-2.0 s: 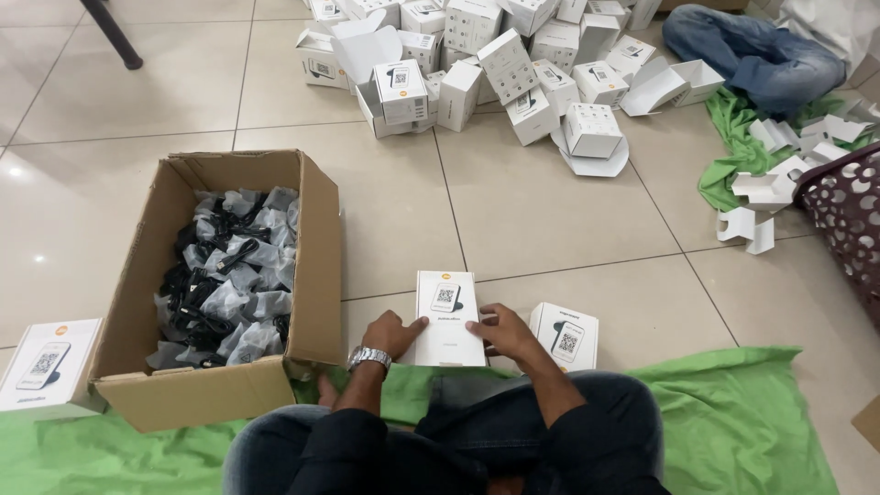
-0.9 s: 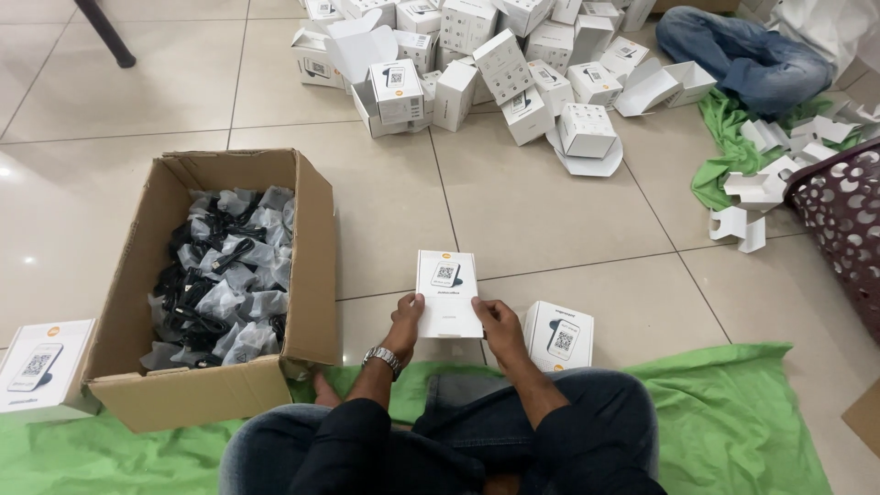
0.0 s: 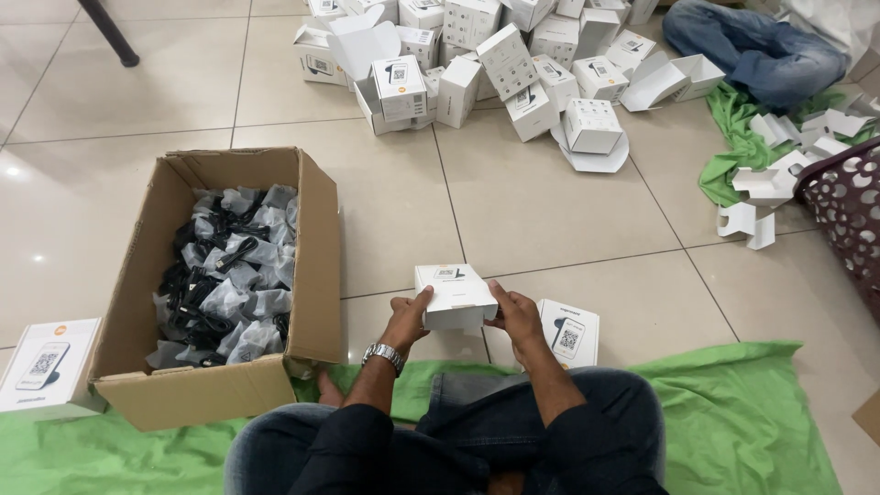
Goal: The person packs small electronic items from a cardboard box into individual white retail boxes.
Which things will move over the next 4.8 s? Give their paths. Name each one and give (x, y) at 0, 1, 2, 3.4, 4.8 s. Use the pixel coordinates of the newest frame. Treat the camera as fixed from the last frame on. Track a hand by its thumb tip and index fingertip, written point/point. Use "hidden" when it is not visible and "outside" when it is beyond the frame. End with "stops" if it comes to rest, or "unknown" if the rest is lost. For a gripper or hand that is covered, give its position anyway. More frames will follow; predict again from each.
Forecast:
white retail box with QR picture: (454, 294) (452, 304) outside (42, 351) (42, 351)
white retail box with QR picture: (569, 334) (569, 334) (569, 334) (438, 295) (455, 284)
left hand: (428, 288)/(415, 301) (419, 278)/(426, 284) outside (422, 296)/(403, 303) (433, 312)/(409, 275)
right hand: (494, 282)/(488, 302) (486, 281)/(472, 290) (17, 432)/(41, 383) (464, 293)/(463, 293) (470, 285)/(458, 280)

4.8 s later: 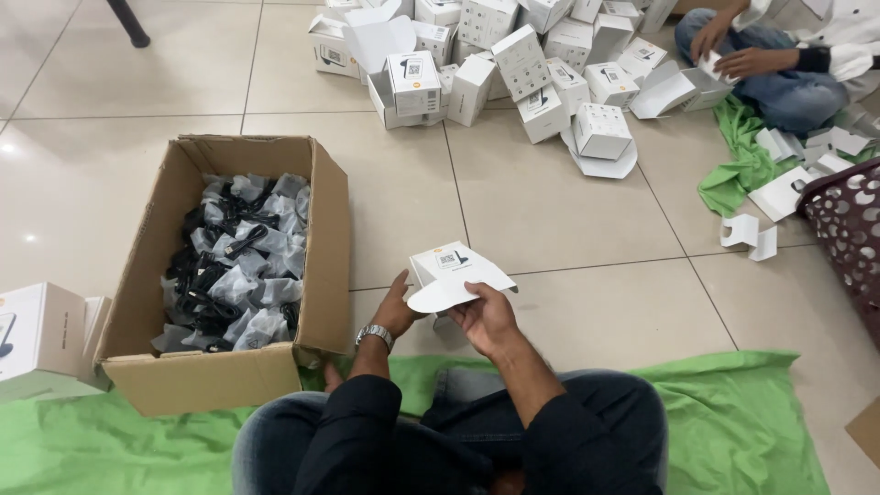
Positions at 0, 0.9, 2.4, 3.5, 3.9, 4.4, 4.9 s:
white retail box with QR picture: (452, 282) (442, 299) (436, 301) (443, 299) (439, 301) (429, 294) (429, 294)
left hand: (429, 309)/(407, 271) (418, 315)/(406, 287) (416, 316)/(413, 292) (410, 315)/(422, 267) (425, 312)/(412, 267) (237, 300)/(221, 275) (226, 295)/(217, 288)
right hand: (470, 284)/(457, 278) (456, 311)/(460, 294) (456, 308)/(451, 306) (453, 313)/(453, 304) (448, 323)/(446, 303) (362, 278)/(364, 266) (284, 289)/(283, 282)

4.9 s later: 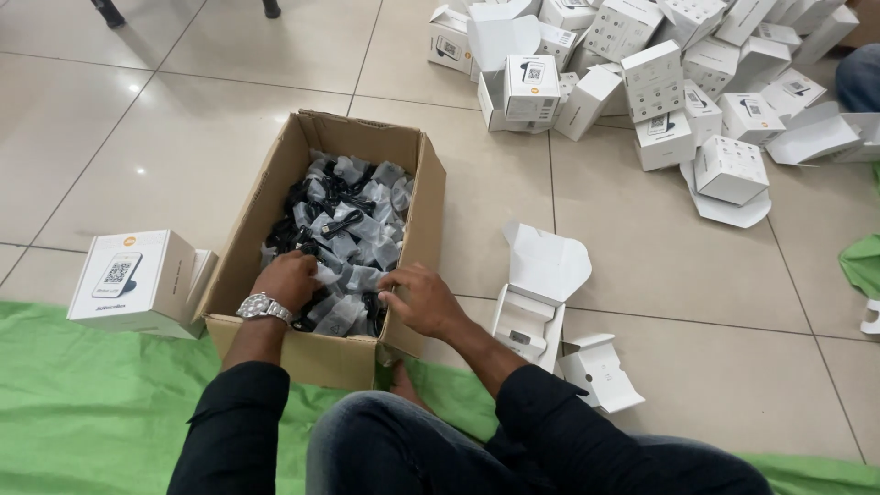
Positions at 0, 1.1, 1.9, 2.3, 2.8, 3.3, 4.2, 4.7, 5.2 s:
power adapter in translucent wrap: (325, 276) (580, 328) (542, 344) (523, 332) stops
coiled black cable: (305, 256) (527, 328) (512, 331) (506, 326) (507, 319) stops
left hand: (319, 283)/(312, 275) (517, 308)/(519, 301) (493, 337)/(496, 333) (495, 334)/(499, 333) (499, 330)/(498, 333) stops
right hand: (382, 297)/(382, 289) (579, 330)/(575, 318) (533, 362)/(552, 326) (529, 355)/(528, 329) (527, 345)/(534, 322) stops

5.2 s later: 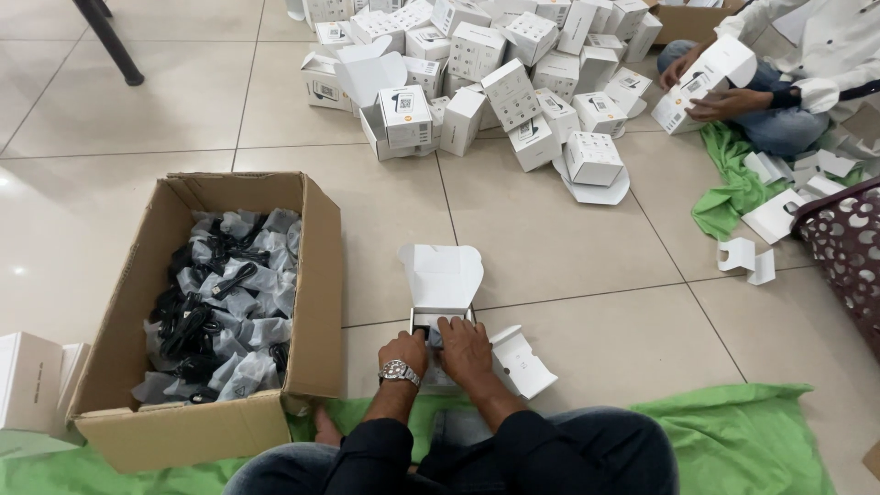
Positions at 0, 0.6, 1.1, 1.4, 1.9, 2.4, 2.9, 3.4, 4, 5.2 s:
white retail box with QR picture: (440, 346) (441, 352) (441, 352) (441, 352) (441, 352) (441, 352) (443, 344) (443, 344) (444, 345) (446, 364)
white folded cardboard insert: (521, 363) (521, 363) (509, 341) (458, 341) (442, 338) (438, 339) (445, 334) (442, 336) (444, 334) (444, 351)
left hand: (417, 340)/(417, 340) (421, 313)/(398, 296) (444, 313)/(432, 301) (441, 358)/(457, 291) (419, 353)/(419, 296) (420, 364)/(420, 310) (417, 358)/(416, 304) (416, 361)/(415, 300) (425, 333)/(422, 295) (423, 374)/(427, 323)
right hand: (444, 349)/(442, 331) (483, 300)/(506, 290) (508, 369)/(536, 312) (471, 358)/(462, 301) (475, 359)/(464, 308) (467, 362)/(456, 313) (466, 357)/(455, 310) (466, 359)/(454, 309) (477, 349)/(459, 307) (463, 377)/(459, 326)

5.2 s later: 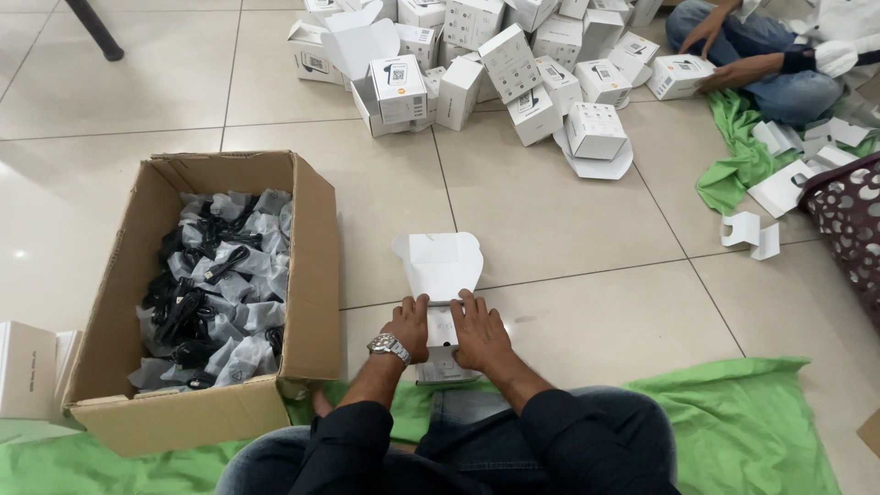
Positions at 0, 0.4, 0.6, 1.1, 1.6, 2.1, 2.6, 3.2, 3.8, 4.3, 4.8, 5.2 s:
white retail box with QR picture: (444, 342) (446, 343) (444, 343) (444, 350) (445, 343) (447, 328) (449, 326) (444, 316) (441, 310) (444, 316) (442, 321) (442, 311)
left hand: (422, 353)/(425, 301) (425, 330)/(426, 298) (422, 330)/(424, 297) (425, 366)/(418, 300) (430, 312)/(394, 282) (413, 281)/(414, 277) (425, 329)/(422, 279) (428, 326)/(419, 274) (397, 336)/(402, 273) (414, 314)/(399, 342) (414, 330)/(415, 350) (415, 327)/(414, 329)
right hand: (462, 356)/(457, 304) (460, 352)/(455, 303) (465, 348)/(455, 304) (457, 362)/(452, 304) (449, 318)/(477, 278) (484, 267)/(477, 274) (469, 319)/(472, 275) (460, 330)/(464, 275) (487, 341)/(474, 275) (474, 319)/(478, 325) (465, 336)/(464, 334) (466, 326)/(465, 322)

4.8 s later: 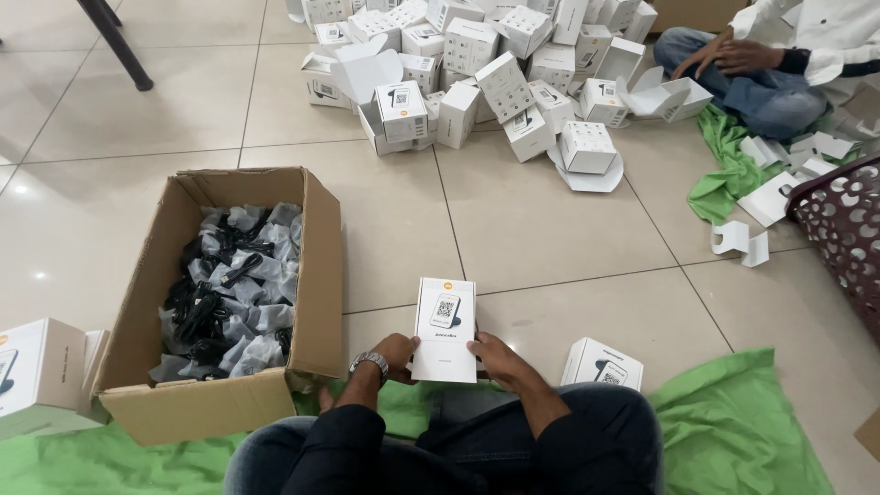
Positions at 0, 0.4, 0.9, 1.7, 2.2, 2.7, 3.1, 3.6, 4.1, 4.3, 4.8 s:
white retail box with QR picture: (445, 329) (445, 319) (445, 316) (444, 317) (442, 309) (448, 313) (420, 277) (27, 357) outside outside outside
left hand: (418, 337)/(419, 357) (419, 335)/(418, 337) (419, 333)/(414, 328) (422, 338)/(422, 340) (419, 328)/(411, 320) (425, 306)/(413, 301) (407, 283)/(383, 277) (13, 379)/outside outside outside (61, 391)/(79, 393)
right hand: (467, 343)/(467, 342) (468, 333)/(468, 330) (468, 330)/(461, 336) (467, 334)/(463, 336) (464, 331)/(463, 329) (475, 303)/(477, 306) (462, 278)/(464, 275) (90, 358)/(108, 314) (19, 434)/(20, 365) (49, 436)/(18, 397) (393, 347)/(388, 336)

